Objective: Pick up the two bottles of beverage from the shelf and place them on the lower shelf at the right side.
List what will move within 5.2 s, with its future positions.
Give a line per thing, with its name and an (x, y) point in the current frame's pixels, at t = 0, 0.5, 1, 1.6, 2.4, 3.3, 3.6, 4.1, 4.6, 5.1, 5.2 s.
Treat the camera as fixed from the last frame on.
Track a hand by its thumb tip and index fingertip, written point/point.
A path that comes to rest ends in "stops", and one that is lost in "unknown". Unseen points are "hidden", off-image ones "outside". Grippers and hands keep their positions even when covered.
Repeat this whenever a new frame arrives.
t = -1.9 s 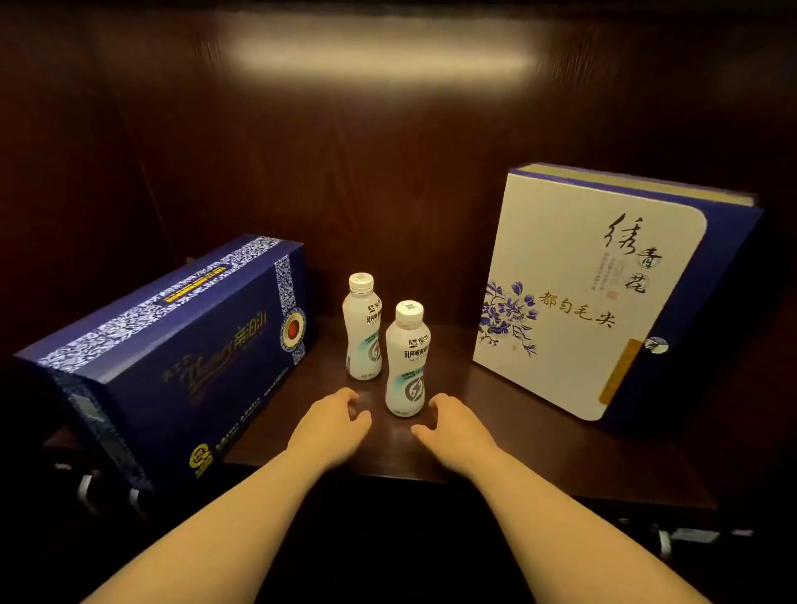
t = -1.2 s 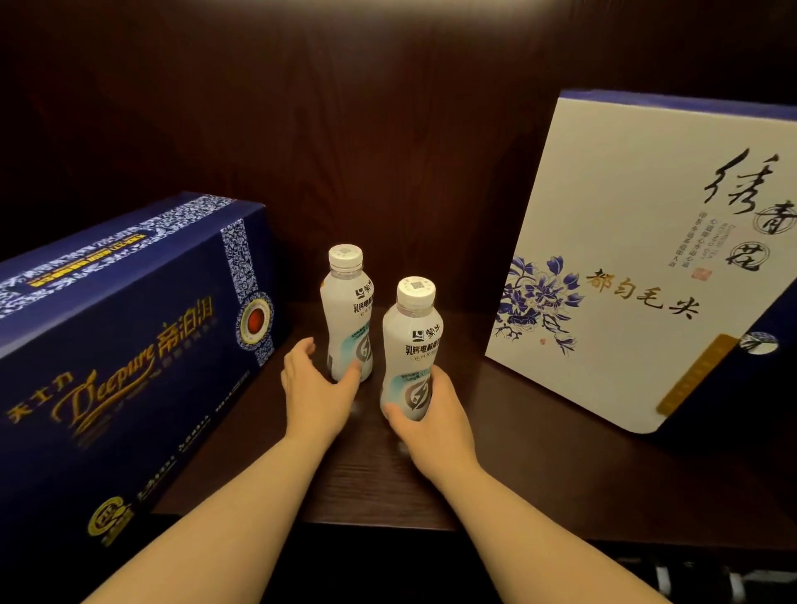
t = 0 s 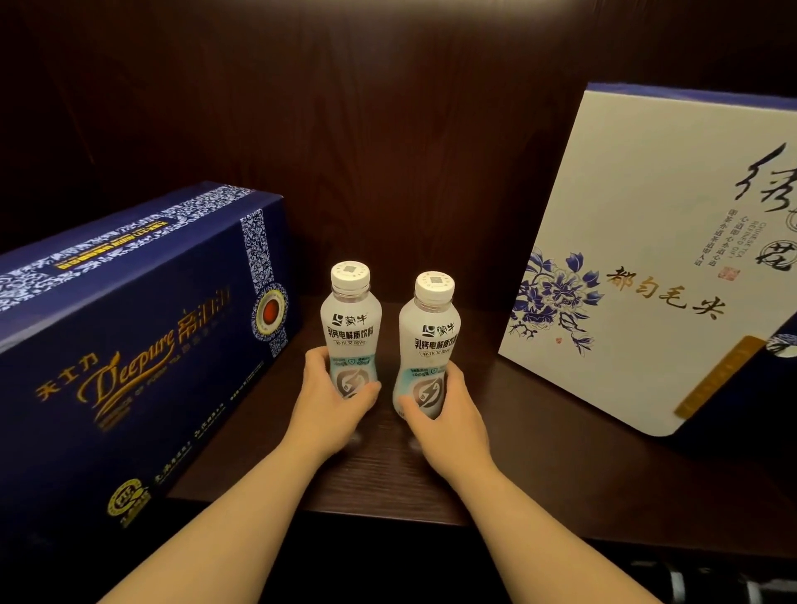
white beverage bottle with teal label: (351, 334) (361, 341) (368, 287) (491, 278) hidden outside outside outside outside stops
white beverage bottle with teal label: (427, 345) (421, 347) (453, 294) hidden hidden hidden outside outside outside outside outside
left hand: (377, 389)/(341, 356) (385, 401)/(362, 362) (391, 360)/(368, 318) (560, 519)/(463, 392) unknown
right hand: (401, 398)/(429, 358) (397, 403)/(412, 366) (420, 370)/(435, 332) (648, 567)/(677, 445) unknown

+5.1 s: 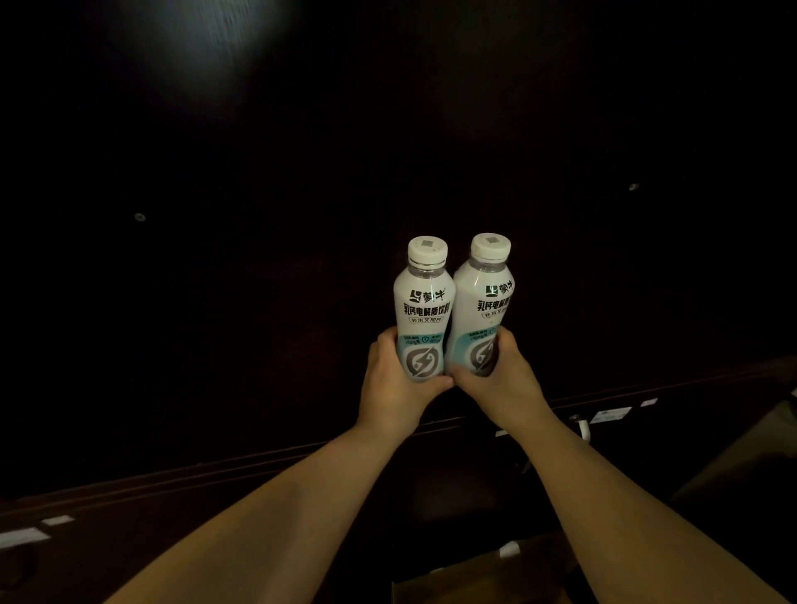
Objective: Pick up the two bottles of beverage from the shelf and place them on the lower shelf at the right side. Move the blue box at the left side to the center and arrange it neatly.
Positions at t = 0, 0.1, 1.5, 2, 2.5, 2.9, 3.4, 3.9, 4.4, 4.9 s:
left hand: (454, 383)/(407, 331) (453, 384)/(405, 330) (322, 452)/(325, 434) unknown
right hand: (446, 373)/(476, 329) (446, 373)/(475, 331) (430, 438)/(449, 422) unknown

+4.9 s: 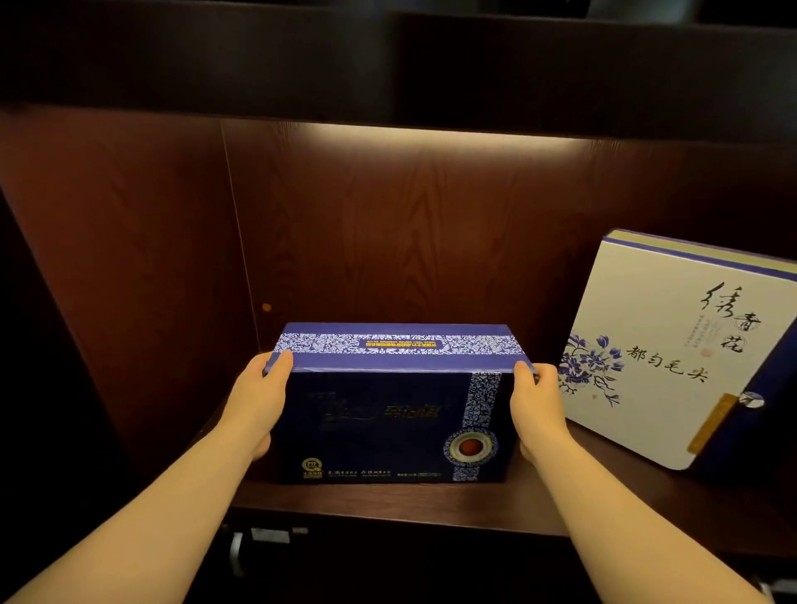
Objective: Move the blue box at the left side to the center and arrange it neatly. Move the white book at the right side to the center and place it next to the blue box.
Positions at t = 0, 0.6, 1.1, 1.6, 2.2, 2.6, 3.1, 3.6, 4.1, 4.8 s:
blue Deepure tea box: (394, 405) (388, 420) (381, 428) (380, 423) (375, 425) (375, 427) (349, 424) stops
white and blue floral book-shaped box: (679, 352) (679, 352) (679, 352) (679, 352) (679, 352) (679, 352) (679, 352) (673, 348) (665, 357) (644, 387)
left hand: (285, 349)/(292, 354) (266, 356)/(271, 364) (250, 366)/(257, 375) (251, 360)/(259, 367) (250, 360)/(252, 365) (299, 362)/(294, 348) (576, 308)/(569, 284) (611, 231)/(606, 244) (591, 240)/(592, 255) (569, 260)/(559, 276)
right hand: (520, 361)/(515, 372) (525, 383)/(511, 377) (521, 390)/(508, 383) (513, 388)/(501, 383) (514, 390)/(505, 383) (507, 388)/(502, 385) (781, 327)/outside outside outside/(795, 298) (789, 304)/(777, 302)

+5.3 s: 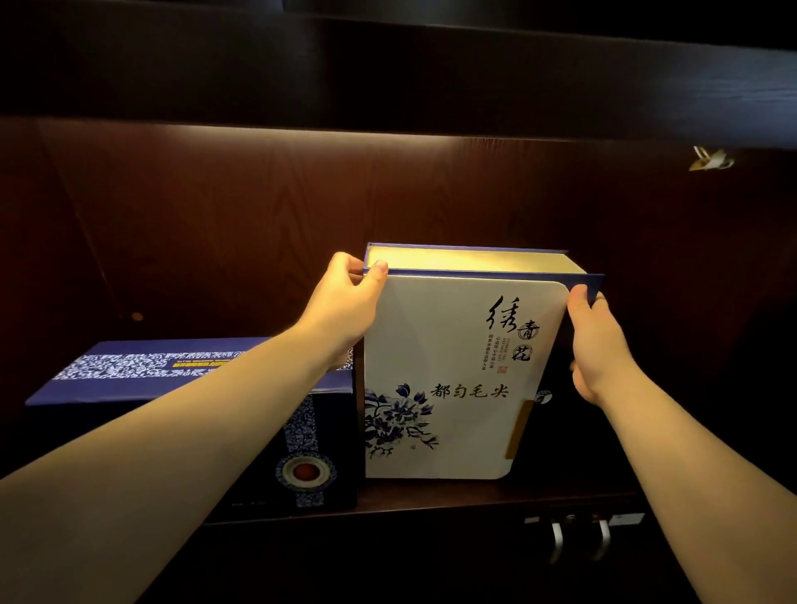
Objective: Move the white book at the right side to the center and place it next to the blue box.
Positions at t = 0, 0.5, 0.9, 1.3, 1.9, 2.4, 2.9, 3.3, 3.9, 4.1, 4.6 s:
blue Deepure tea box: (212, 430) (212, 430) (212, 430) (212, 430) (221, 432) (231, 430) stops
left hand: (379, 256)/(372, 269) (378, 266)/(368, 278) (392, 305)/(366, 274) (391, 310)/(372, 276) (287, 423)/(314, 327) (298, 418)/(331, 323) (307, 419)/(320, 335) (232, 368)/(230, 349) (192, 394)/(188, 372) (174, 414)/(175, 388) (182, 529)/(183, 486)
right hand: (576, 283)/(561, 281) (580, 289)/(564, 286) (582, 279)/(555, 278) (582, 278)/(560, 275) (599, 272)/(550, 285) (595, 274)/(550, 285) (592, 284)/(556, 287) (589, 314)/(572, 312) (567, 341)/(573, 346) (572, 377)/(571, 377) (418, 567)/(414, 578)

